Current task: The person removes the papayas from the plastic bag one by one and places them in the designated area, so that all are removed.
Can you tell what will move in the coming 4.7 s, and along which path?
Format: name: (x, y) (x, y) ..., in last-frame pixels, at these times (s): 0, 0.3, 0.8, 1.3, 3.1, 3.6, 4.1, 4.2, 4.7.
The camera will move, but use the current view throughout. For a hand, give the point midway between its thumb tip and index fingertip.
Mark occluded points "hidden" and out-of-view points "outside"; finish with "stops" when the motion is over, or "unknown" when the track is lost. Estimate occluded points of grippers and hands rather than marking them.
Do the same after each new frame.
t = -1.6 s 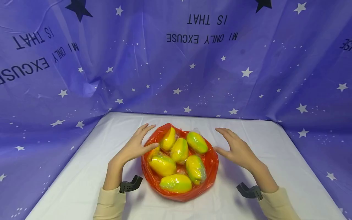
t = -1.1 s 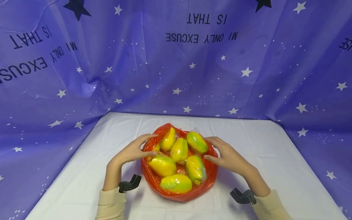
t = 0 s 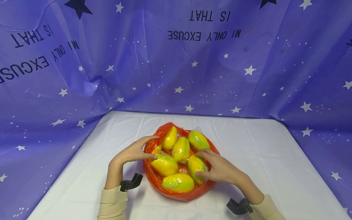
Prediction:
wrapped yellow-green papaya: (197, 169) (198, 170) (198, 170) (201, 168) (223, 141) (226, 139) stops
right hand: (194, 166) (193, 167) (193, 167) (197, 165) (224, 139) (228, 135) stops

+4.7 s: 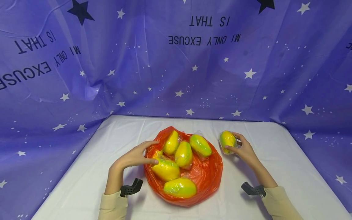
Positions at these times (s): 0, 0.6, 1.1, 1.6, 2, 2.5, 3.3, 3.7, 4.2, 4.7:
wrapped yellow-green papaya: (228, 142) (228, 142) (227, 143) (221, 143) stops
right hand: (229, 140) (229, 141) (230, 141) (229, 140) (228, 139) (222, 139) (204, 148) (194, 151) (189, 152) (186, 150)

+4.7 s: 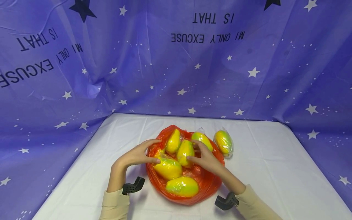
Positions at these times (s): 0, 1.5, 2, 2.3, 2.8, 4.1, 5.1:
wrapped pear-shaped yellow papaya: (185, 153) (186, 153) (189, 152) (193, 152) (199, 148) (224, 140) (241, 138)
right hand: (188, 149) (184, 150) (188, 149) (192, 149) (200, 146) (227, 138) (244, 135)

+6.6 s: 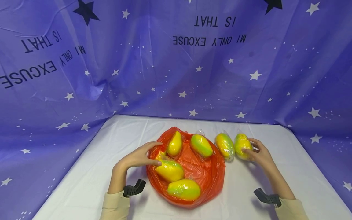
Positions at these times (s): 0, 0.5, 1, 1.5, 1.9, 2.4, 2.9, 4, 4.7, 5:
right hand: (246, 144) (246, 146) (246, 144) (245, 141) (238, 140) (209, 150) (189, 159) (170, 170) (172, 168) (175, 166)

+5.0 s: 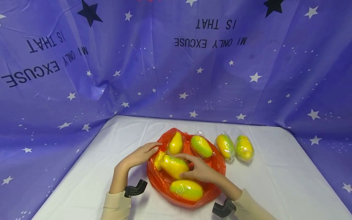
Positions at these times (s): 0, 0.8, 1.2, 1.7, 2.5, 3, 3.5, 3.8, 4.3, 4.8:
large wrapped yellow papaya: (174, 167) (179, 162) (180, 162) (185, 163) (193, 161) (201, 157) (206, 156) (211, 154) (225, 147) (236, 144)
right hand: (175, 166) (181, 161) (182, 161) (187, 162) (194, 160) (203, 157) (208, 155) (214, 153) (229, 146) (240, 143)

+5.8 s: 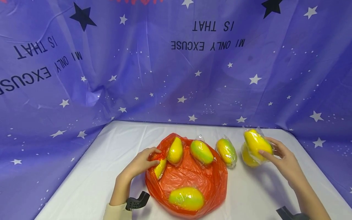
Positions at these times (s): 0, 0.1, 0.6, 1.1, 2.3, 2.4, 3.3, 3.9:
large wrapped yellow papaya: (258, 144) (260, 144) (269, 144) (273, 146) (268, 152) (268, 153) (264, 156) (263, 156)
right hand: (264, 144) (265, 144) (274, 144) (278, 146) (274, 151) (274, 151) (269, 153) (268, 153)

